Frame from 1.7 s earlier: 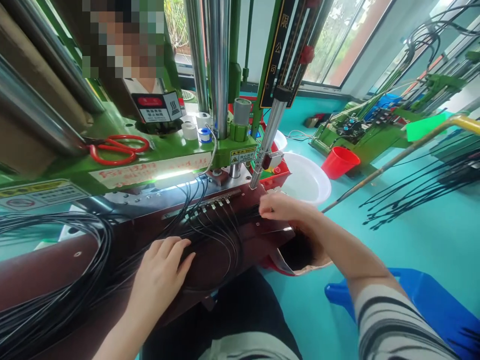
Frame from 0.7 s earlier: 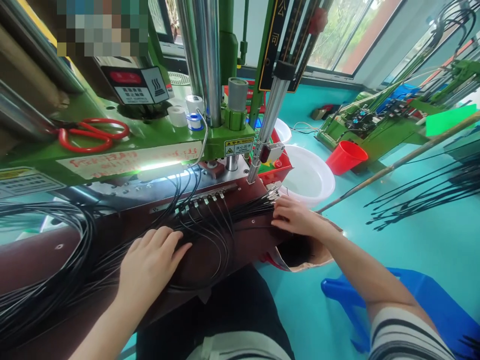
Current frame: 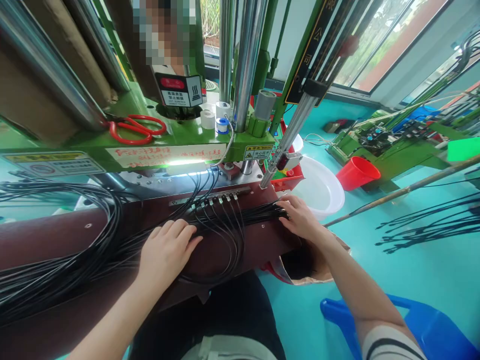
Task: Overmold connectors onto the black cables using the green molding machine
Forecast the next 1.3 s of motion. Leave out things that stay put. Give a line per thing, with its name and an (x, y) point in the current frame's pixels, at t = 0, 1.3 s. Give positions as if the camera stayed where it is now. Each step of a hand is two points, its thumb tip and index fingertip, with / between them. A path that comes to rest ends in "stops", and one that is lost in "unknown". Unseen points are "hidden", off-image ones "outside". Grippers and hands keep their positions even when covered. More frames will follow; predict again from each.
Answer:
left hand: (198, 235)/(193, 234) (41, 307)/(43, 300)
right hand: (281, 216)/(275, 207) (261, 215)/(258, 200)

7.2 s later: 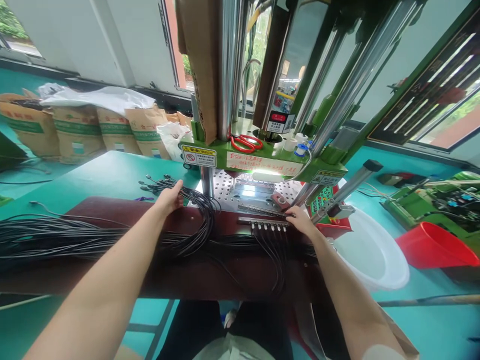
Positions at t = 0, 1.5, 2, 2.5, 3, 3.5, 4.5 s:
small bunch of black cables: (275, 250) (265, 215) (263, 215) (261, 211) stops
left hand: (184, 181)/(178, 190) (271, 196)/(270, 199) (263, 195)/(262, 197) (246, 190)/(245, 185) (252, 185)/(249, 183) (249, 186)/(250, 184) (256, 190)/(254, 187)

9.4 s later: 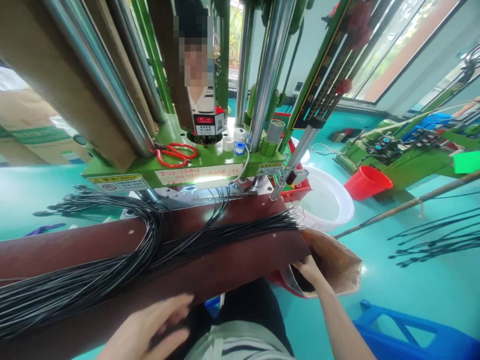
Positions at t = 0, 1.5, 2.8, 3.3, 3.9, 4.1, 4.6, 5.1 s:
small bunch of black cables: hidden (262, 209) (273, 239) (277, 212) (276, 243) (270, 252) (248, 240) (236, 249)
right hand: (291, 256)/(291, 244) (283, 219)/(279, 212) (282, 207)/(272, 200) (301, 207)/(294, 200) (275, 214)/(251, 202) (264, 225)/(246, 216) (249, 204)/(238, 197) (254, 215)/(252, 214)

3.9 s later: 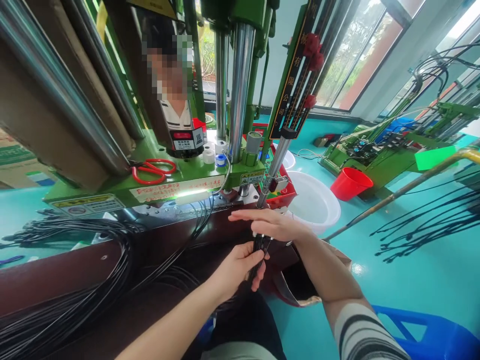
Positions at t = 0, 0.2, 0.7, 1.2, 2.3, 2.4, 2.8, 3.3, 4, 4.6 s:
metal connector fixture bar: hidden hidden hidden (228, 216) (248, 222) (247, 224) (242, 226) (244, 223) (237, 230) (247, 223)
small bunch of black cables: (259, 252) (254, 262) (232, 252) (220, 263) (229, 269) (234, 269) (234, 270) (229, 271) (232, 269) (234, 270)
left hand: (267, 249)/(266, 257) (260, 243)/(260, 252) (242, 238)/(240, 244) (229, 244)/(228, 250) (236, 237)/(238, 243) unknown
right hand: (252, 222)/(230, 213) (245, 234)/(227, 227) (232, 214)/(222, 208) (239, 224)/(237, 224) (259, 242)/(252, 231) (259, 242)/(252, 232) (254, 245)/(249, 234) (257, 243)/(251, 232) (253, 250)/(247, 236) (266, 245)/(258, 233)

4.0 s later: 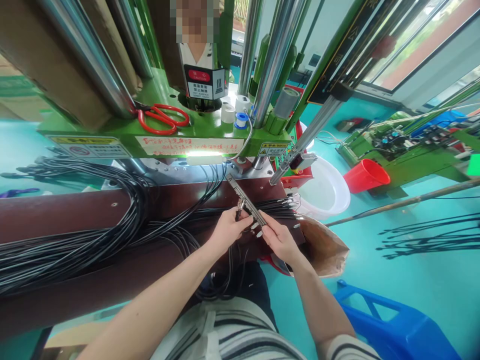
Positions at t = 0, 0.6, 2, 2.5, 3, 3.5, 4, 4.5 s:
metal connector fixture bar: (248, 204) (260, 199) (259, 202) (254, 206) (256, 205) (253, 206) (258, 204) (259, 204)
small bunch of black cables: (240, 240) (241, 242) (243, 235) (241, 236) (244, 237) (241, 237) (244, 236) (249, 234)
left hand: (256, 217)/(246, 221) (247, 204)/(241, 211) (241, 199)/(240, 208) (251, 208)/(239, 220) (235, 197)/(231, 210) (238, 198)/(233, 210) (247, 214)/(245, 217) (259, 245)/(252, 242)
right hand: (263, 227)/(258, 212) (278, 224)/(270, 211) (277, 226)/(268, 213) (274, 228)/(265, 215) (276, 227)/(268, 215) (274, 229)/(265, 216) (278, 229)/(269, 216) (282, 226)/(272, 213)

